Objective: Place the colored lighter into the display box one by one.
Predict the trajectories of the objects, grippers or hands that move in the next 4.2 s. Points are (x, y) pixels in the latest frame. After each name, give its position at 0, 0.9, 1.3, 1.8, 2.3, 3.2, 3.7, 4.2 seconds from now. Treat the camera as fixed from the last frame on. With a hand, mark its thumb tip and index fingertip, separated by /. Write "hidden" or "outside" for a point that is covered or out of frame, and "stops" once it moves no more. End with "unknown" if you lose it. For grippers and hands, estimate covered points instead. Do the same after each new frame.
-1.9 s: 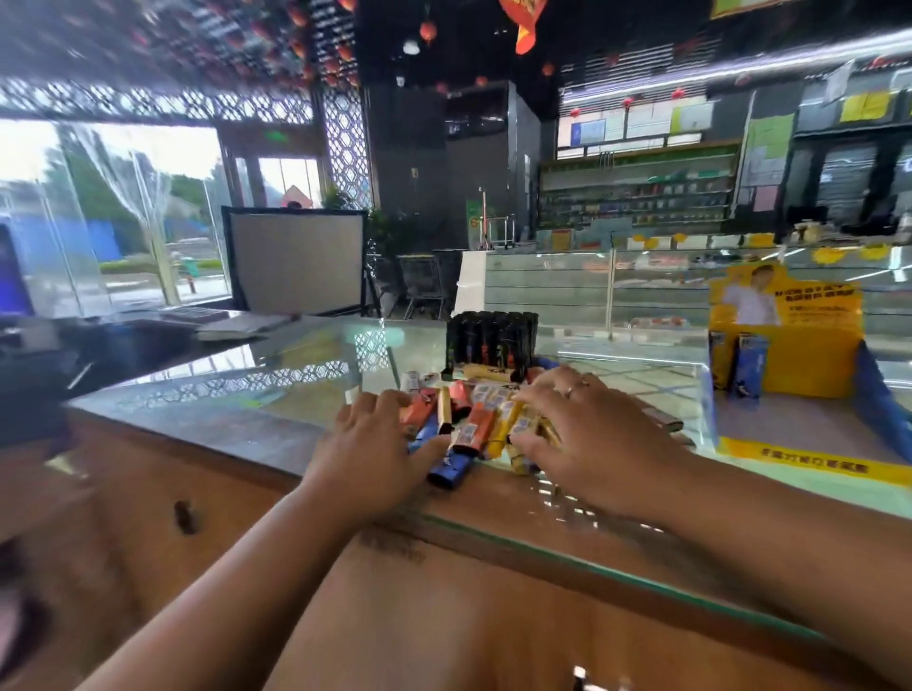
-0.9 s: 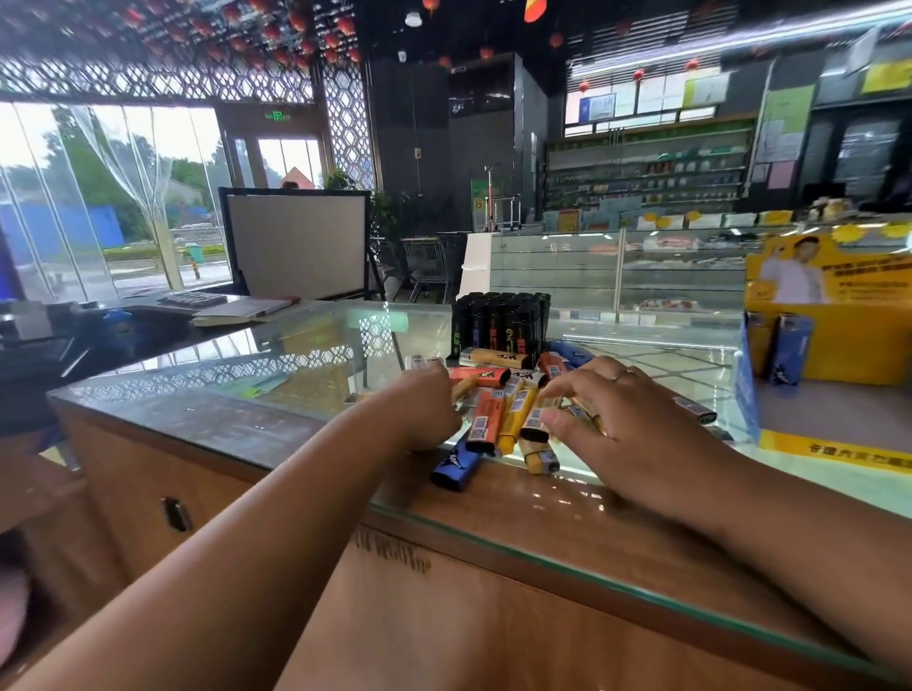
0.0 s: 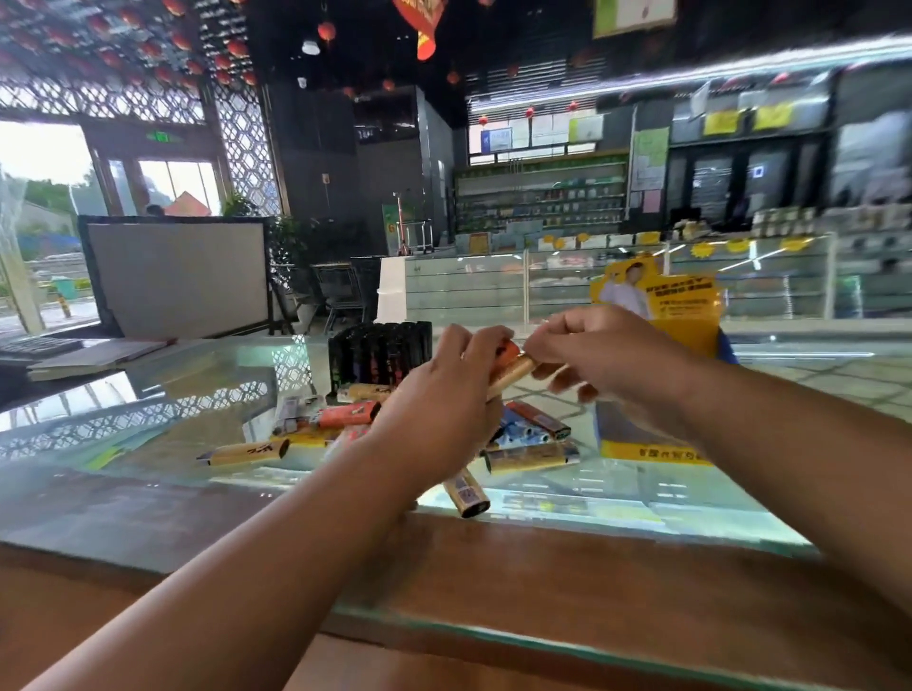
tan lighter: (510, 373) (639, 337) (611, 345) (658, 353) (656, 373) (659, 379) stops
blue lighter: hidden (579, 370) (576, 376) (572, 382) (574, 381) (572, 358) (595, 324) (633, 339)
orange lighter: (503, 356) (577, 354) (573, 361) (568, 367) (571, 366) (544, 301) (529, 314) (570, 350)
left hand: (499, 390)/(511, 319) (602, 378)/(571, 377) (585, 391)/(560, 386) (583, 403)/(562, 398) (592, 401)/(569, 399) (565, 288)/(584, 309) (560, 303)/(568, 325) (618, 377)/(596, 368)
right hand: (520, 340)/(522, 352) (645, 297)/(634, 291) (615, 311)/(601, 302) (655, 313)/(644, 310) (653, 341)/(643, 334) (571, 407)/(596, 392) (630, 316)/(624, 340) (646, 298)/(649, 287)

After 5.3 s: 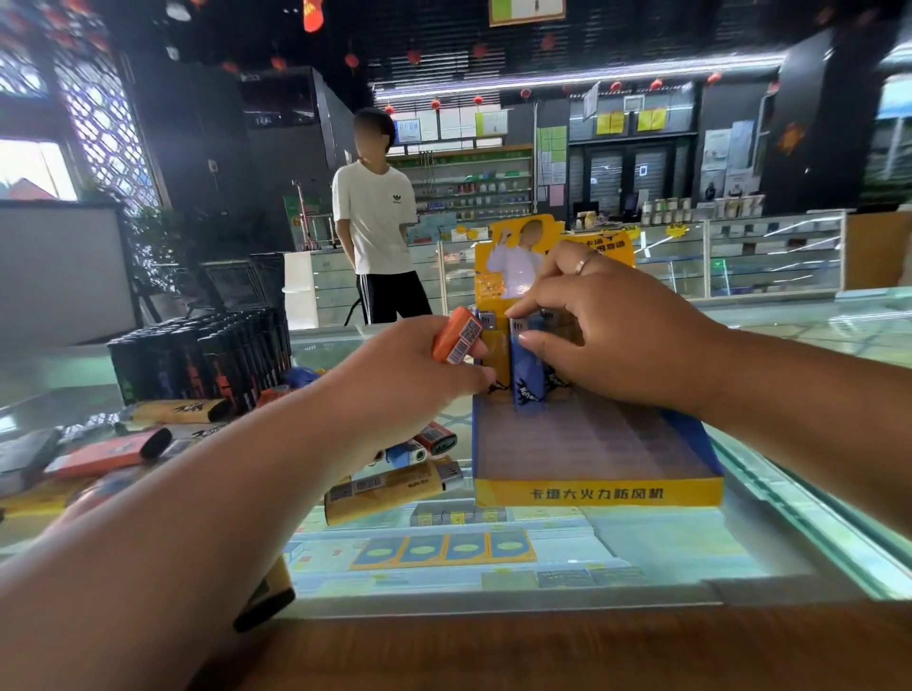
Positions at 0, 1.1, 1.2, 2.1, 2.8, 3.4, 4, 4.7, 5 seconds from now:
orange lighter: (457, 336) (506, 294) (506, 291) (540, 306) (597, 336) (595, 352) (608, 329) stops
left hand: (498, 367)/(489, 363) (471, 294)/(492, 321) (463, 285)/(486, 312) (500, 337)/(495, 315) (530, 394)/(525, 380) (530, 393)/(522, 382) (501, 368)/(502, 364) (372, 457)/(390, 431) (340, 445)/(395, 422)
right hand: (518, 331)/(504, 310) (530, 272)/(532, 269) (532, 272)/(529, 271) (517, 326)/(498, 243) (565, 335)/(555, 290) (572, 334)/(564, 304) (544, 283)/(548, 285) (416, 420)/(422, 419) (431, 408)/(436, 421)

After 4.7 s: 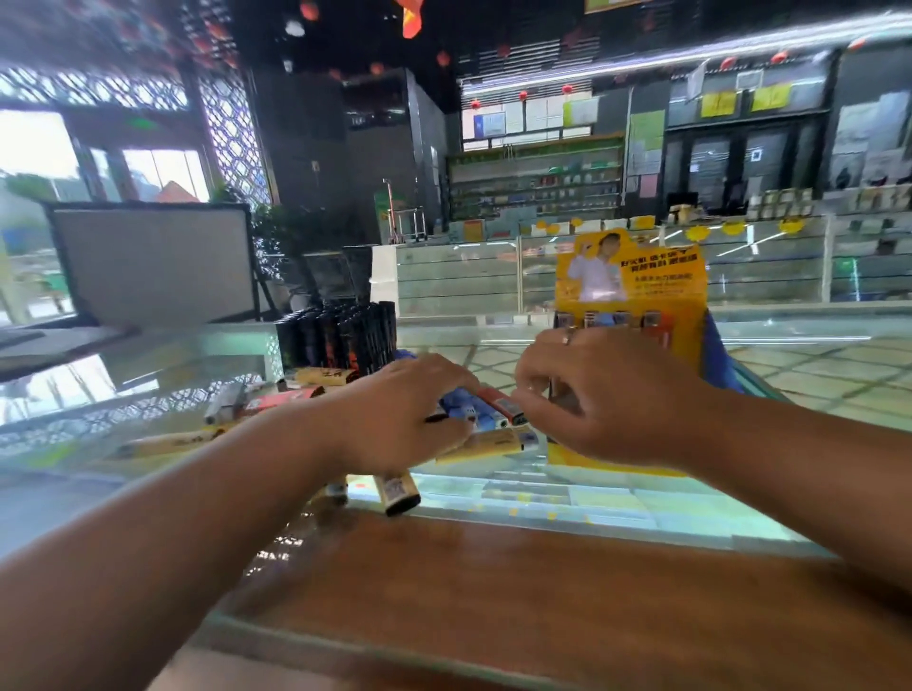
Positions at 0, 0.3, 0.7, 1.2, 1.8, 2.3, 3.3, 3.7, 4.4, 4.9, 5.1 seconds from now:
blue lighter: hidden hidden (487, 410) (511, 392) (518, 336) (537, 335) (594, 321) (610, 338) (601, 362) stops
blue lighter: hidden hidden (467, 398) (505, 376) (501, 316) (524, 300) (562, 290) (557, 306) (553, 312) (564, 322) (568, 313)
blue lighter: hidden hidden hidden hidden (475, 341) (497, 331) (531, 313) (533, 333) (527, 337) (534, 343) (527, 338)
left hand: (472, 417)/(483, 401) (445, 408)/(485, 396) (443, 413)/(487, 397) (488, 395)/(482, 392) (509, 344)/(490, 349) (542, 331)/(538, 333) (583, 310)/(567, 336) (577, 326)/(553, 349) (575, 334)/(547, 354) (581, 353)/(567, 365) (577, 341)/(571, 350)
right hand: (510, 389)/(512, 391) (521, 381)/(521, 394) (524, 384)/(524, 396) (530, 373)/(531, 391) (547, 344)/(549, 357) (557, 309)/(573, 300) (612, 284)/(610, 278) (598, 311)/(610, 294) (588, 339)/(582, 317) (577, 315)/(572, 302) (595, 295)/(584, 283)

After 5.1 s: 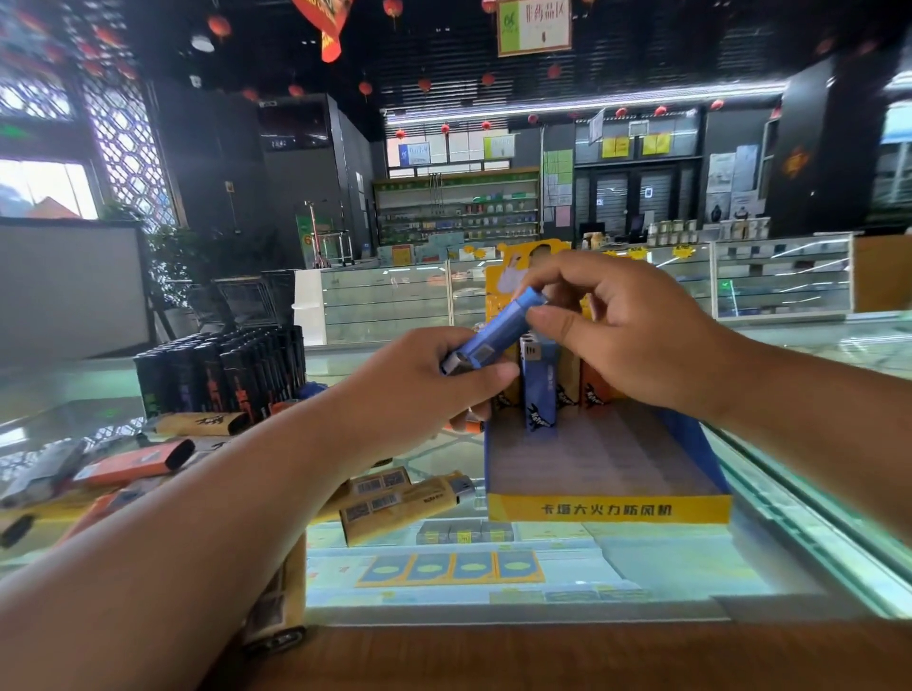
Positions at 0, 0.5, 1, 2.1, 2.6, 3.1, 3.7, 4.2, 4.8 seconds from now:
blue lighter: (499, 332) (509, 325) (521, 337) (543, 385) (543, 395) (542, 401) (542, 401) (542, 401) hidden
blue lighter: (453, 363) (461, 372) (462, 374) (465, 383) (464, 383) (467, 373) (486, 353) (524, 350) (539, 398)
left hand: (512, 364)/(505, 375) (514, 371)/(496, 389) (520, 381)/(506, 380) (515, 398)/(506, 406) (515, 395)/(507, 406) (518, 395)/(498, 410) (520, 384)/(472, 403) (524, 422)/(513, 416) (527, 429)/(513, 423)
right hand: (528, 309)/(515, 296) (537, 267)/(531, 289) (533, 277)/(533, 297) (526, 353)/(518, 325) (521, 363)/(517, 342) (498, 362)/(486, 340) (503, 324)/(503, 321) (538, 277)/(526, 281) (525, 339)/(518, 333)

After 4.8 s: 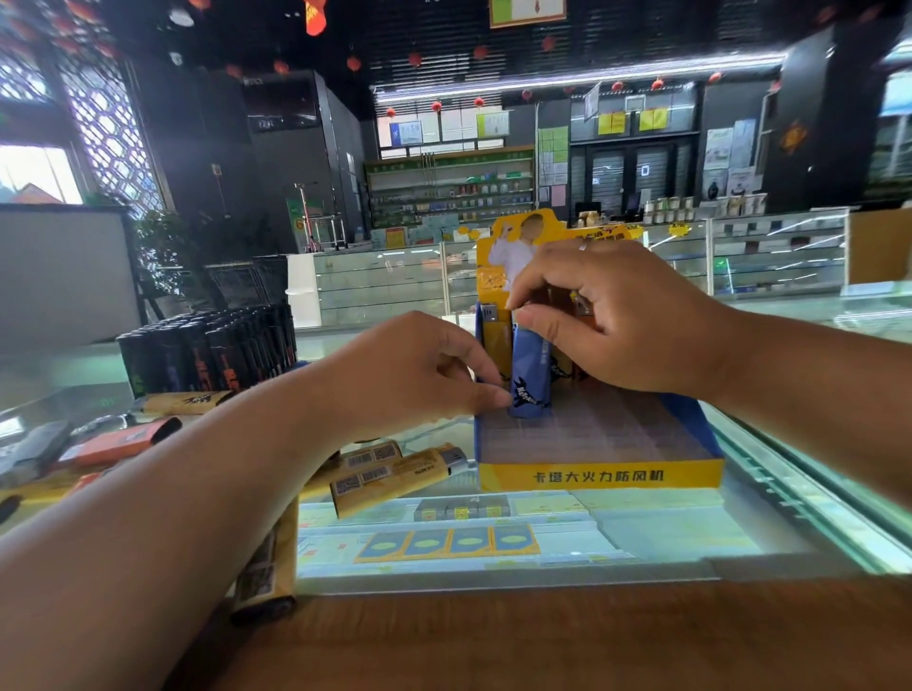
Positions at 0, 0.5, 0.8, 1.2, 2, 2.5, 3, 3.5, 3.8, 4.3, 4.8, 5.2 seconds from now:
orange lighter: hidden hidden hidden hidden (63, 535) (63, 535) (63, 535) (60, 585) (19, 554) outside outside (52, 437)
left hand: (519, 400)/(504, 394) (517, 397)/(507, 392) (473, 345)/(475, 356) (389, 329)/(411, 323) outside outside outside (71, 506)/(38, 541) (42, 561)/outside outside outside (139, 451)/(86, 447)
right hand: (515, 307)/(508, 303) (517, 334)/(511, 323) (506, 340)/(496, 311) (446, 377)/(439, 332) (214, 574)/(271, 459) (92, 572)/(166, 476) (103, 574)/(149, 496) (94, 616)/(136, 526) (96, 651)/(150, 535) (85, 666)/(134, 549) (90, 664)/(118, 533) (99, 471)/(172, 453)

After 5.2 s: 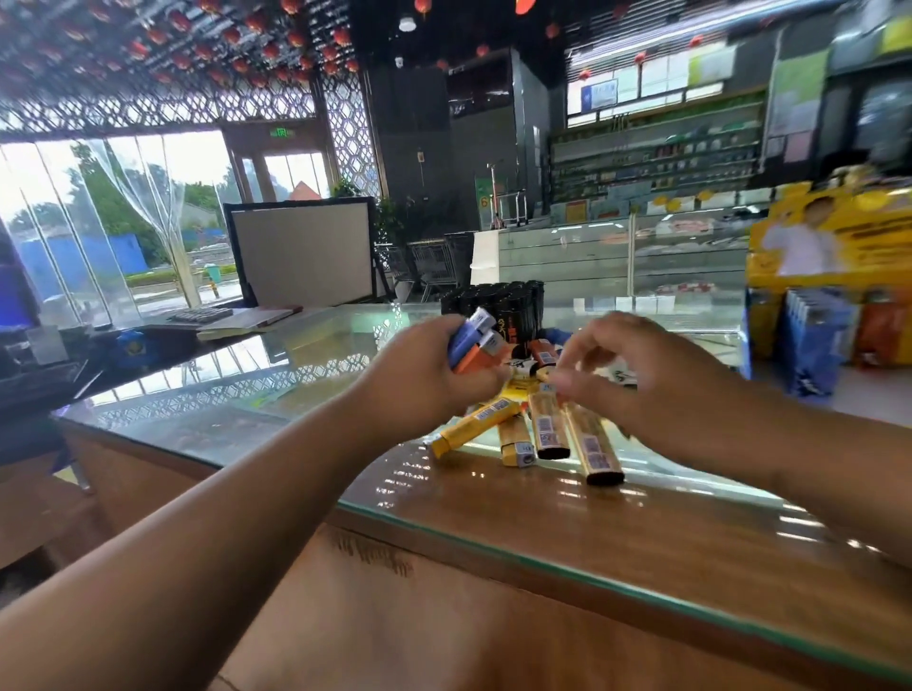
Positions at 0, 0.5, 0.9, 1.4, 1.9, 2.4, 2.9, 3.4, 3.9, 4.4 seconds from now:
blue lighter: (469, 336) (734, 251) (810, 249) (823, 292) (841, 324) (840, 327) (830, 290) (784, 271) (767, 269) (808, 306)
orange lighter: (482, 355) (727, 288) (837, 256) (879, 281) outside outside outside stops
tan lighter: hidden hidden hidden hidden (851, 342) (853, 344) (838, 329) (821, 313) (846, 282) (883, 288)
left hand: (507, 371)/(484, 365) (731, 306)/(683, 309) (820, 292)/(742, 302) (837, 337)/(739, 337) (819, 362)/(766, 358) (810, 358)/(771, 362) (818, 288)/(782, 334) (784, 255)/(817, 272) (781, 256)/(783, 273) (825, 313)/(784, 340)
right hand: (547, 372)/(552, 372) (703, 253)/(712, 288) (837, 197)/(822, 243) (877, 223)/(862, 246) outside (868, 285)/(870, 276) (858, 285)/(849, 259) (810, 353)/(786, 347) (810, 318)/(828, 326) (866, 252)/(844, 255)

